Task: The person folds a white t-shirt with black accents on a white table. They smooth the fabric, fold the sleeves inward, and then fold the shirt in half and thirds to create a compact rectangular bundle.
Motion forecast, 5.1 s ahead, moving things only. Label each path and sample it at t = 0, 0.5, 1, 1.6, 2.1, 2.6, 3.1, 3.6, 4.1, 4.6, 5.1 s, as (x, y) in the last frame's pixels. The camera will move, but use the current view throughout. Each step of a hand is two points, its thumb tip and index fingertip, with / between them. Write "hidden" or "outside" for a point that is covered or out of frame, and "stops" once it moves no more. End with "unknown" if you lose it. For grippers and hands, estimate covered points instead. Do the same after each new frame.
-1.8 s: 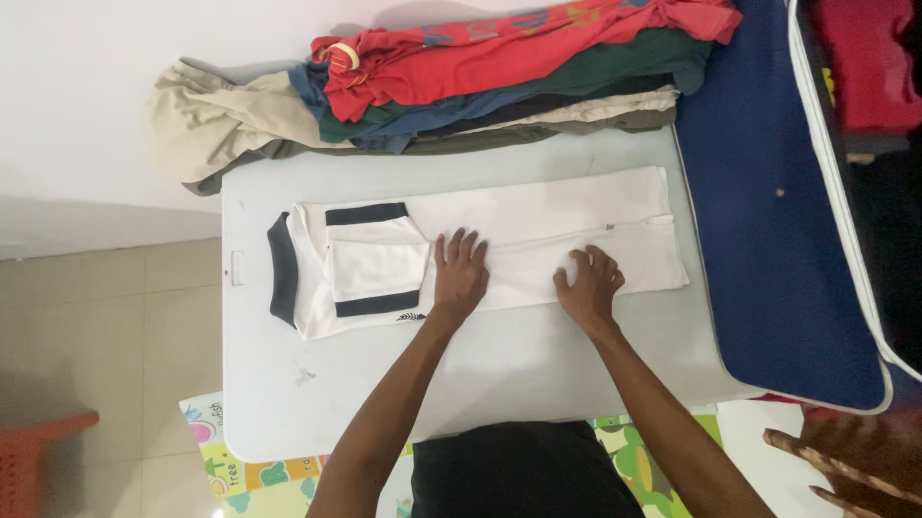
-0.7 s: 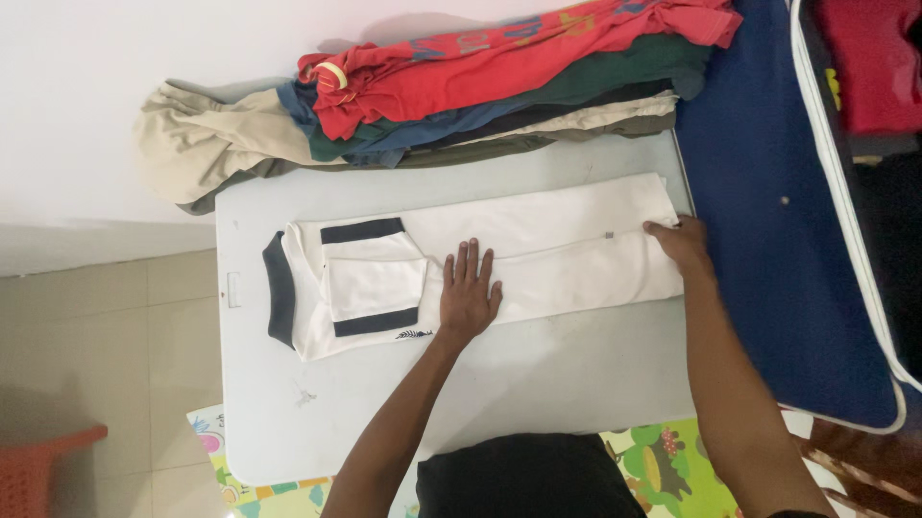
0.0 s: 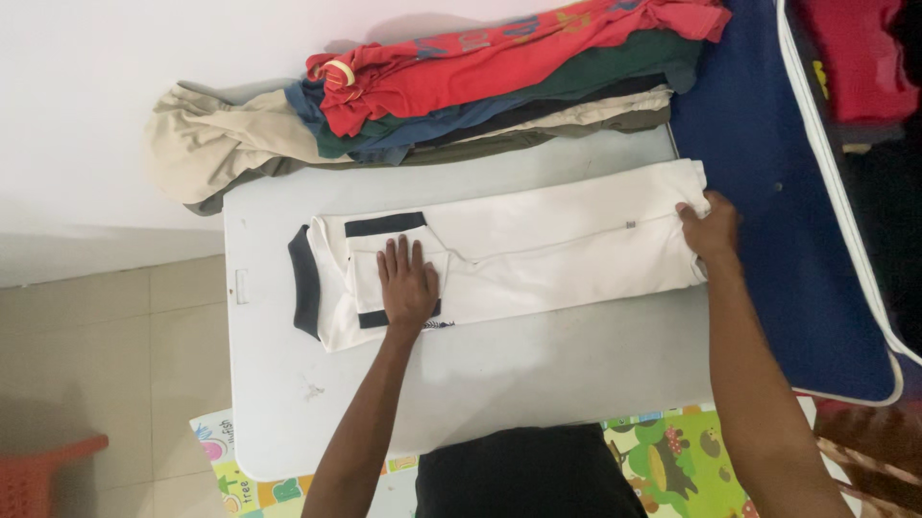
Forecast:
white polo shirt with black collar: (504, 256) (484, 258) (461, 263) (451, 265) (464, 269) (486, 275) stops
left hand: (429, 264)/(415, 241) (467, 256)/(461, 237) (454, 236)/(456, 251) (413, 250)/(408, 249) (415, 261)/(396, 261) (426, 257)/(419, 258) (410, 263)/(401, 268) (422, 292)/(394, 280) (477, 293)/(459, 261) (485, 294)/(467, 259) (487, 291)/(464, 256)
right hand: (680, 207)/(702, 197) (591, 215)/(605, 196) (455, 276)/(453, 250) (561, 248)/(563, 242) (560, 258)/(564, 254) (578, 263)/(587, 261) (570, 261)/(579, 263) (571, 264)/(582, 262) (565, 299)/(576, 272) (532, 275)/(535, 253) (513, 263)/(527, 234)

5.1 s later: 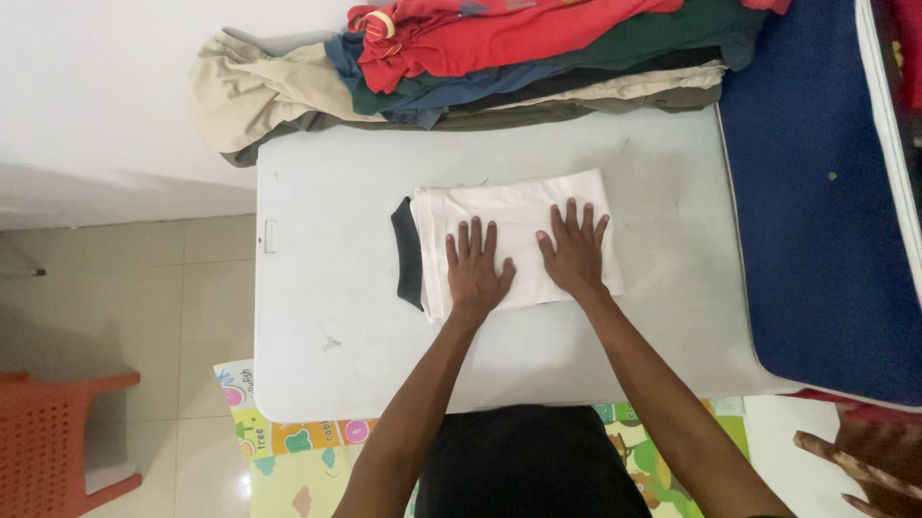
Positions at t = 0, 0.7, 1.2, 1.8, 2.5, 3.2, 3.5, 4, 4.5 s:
white polo shirt with black collar: (509, 243) (509, 243) (509, 243) (509, 243) (509, 243) (509, 243) (509, 243) (535, 247) (567, 248)
left hand: (510, 259)/(489, 222) (496, 218)/(469, 187) (469, 210)/(446, 183) (493, 213)/(470, 181) (475, 219)/(445, 188) (486, 265)/(471, 233) (484, 272)/(467, 237) (511, 271)/(496, 234) (541, 269)/(530, 231)
right hand: (538, 234)/(556, 207) (533, 236)/(553, 203) (476, 215)/(480, 193) (577, 192)/(595, 164) (573, 193)/(589, 165) (550, 247)/(567, 215) (559, 251)/(582, 219) (598, 253)/(625, 228) (659, 243)/(677, 234)

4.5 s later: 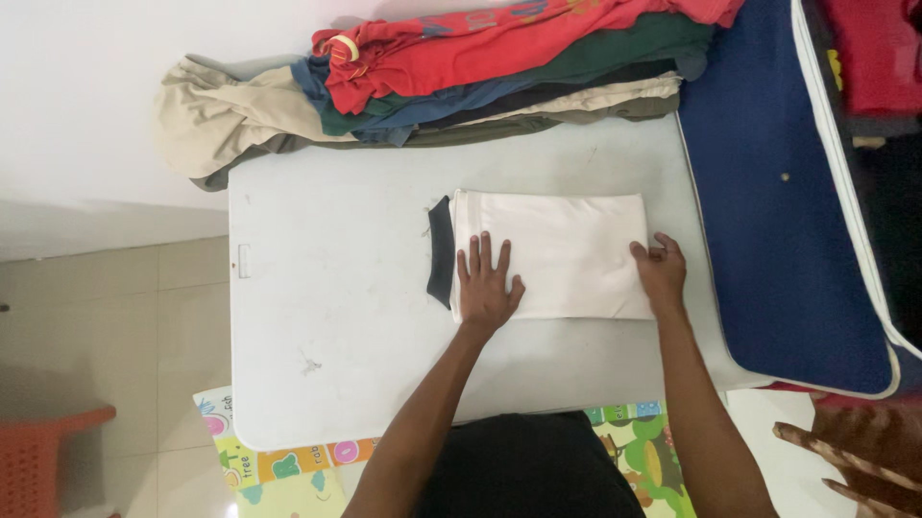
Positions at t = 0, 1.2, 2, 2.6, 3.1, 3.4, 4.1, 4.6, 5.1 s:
white polo shirt with black collar: (543, 256) (497, 256) (495, 256) (490, 253) (490, 253) (490, 253) (492, 254) (492, 236) (501, 241)
left hand: (517, 278)/(505, 242) (481, 238)/(476, 255) (470, 243)/(462, 244) (482, 249)/(480, 221) (483, 243)/(473, 215) (496, 225)/(482, 201) (503, 278)/(493, 247) (466, 250)/(475, 220) (484, 253)/(482, 221)
right hand: (631, 248)/(648, 239) (496, 273)/(491, 253) (505, 252)/(512, 224) (495, 252)/(499, 226) (500, 229)/(509, 206) (502, 224)/(512, 196) (508, 222)/(517, 197) (531, 245)/(554, 236) (524, 252)/(535, 234)

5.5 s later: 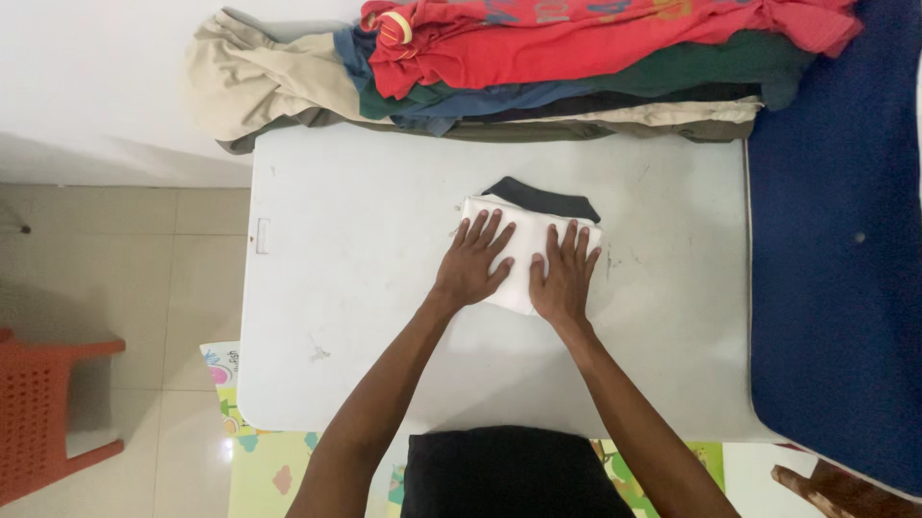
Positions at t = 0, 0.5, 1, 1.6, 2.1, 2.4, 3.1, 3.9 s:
white polo shirt with black collar: (527, 248) (525, 245) (529, 254) (531, 273) (547, 251) (565, 243) (539, 249) (532, 256)
left hand: (510, 259)/(509, 222) (502, 252)/(496, 211) (471, 261)/(456, 242) (489, 269)/(477, 255) (541, 235)/(552, 218) (548, 210)/(576, 214) (478, 238)/(479, 239) (475, 235)/(469, 230)
right hand: (536, 256)/(553, 226) (536, 256)/(558, 224) (539, 263)/(558, 229) (551, 276)/(559, 247) (559, 234)/(547, 227) (589, 248)/(588, 214) (609, 253)/(598, 232) (595, 254)/(603, 243)

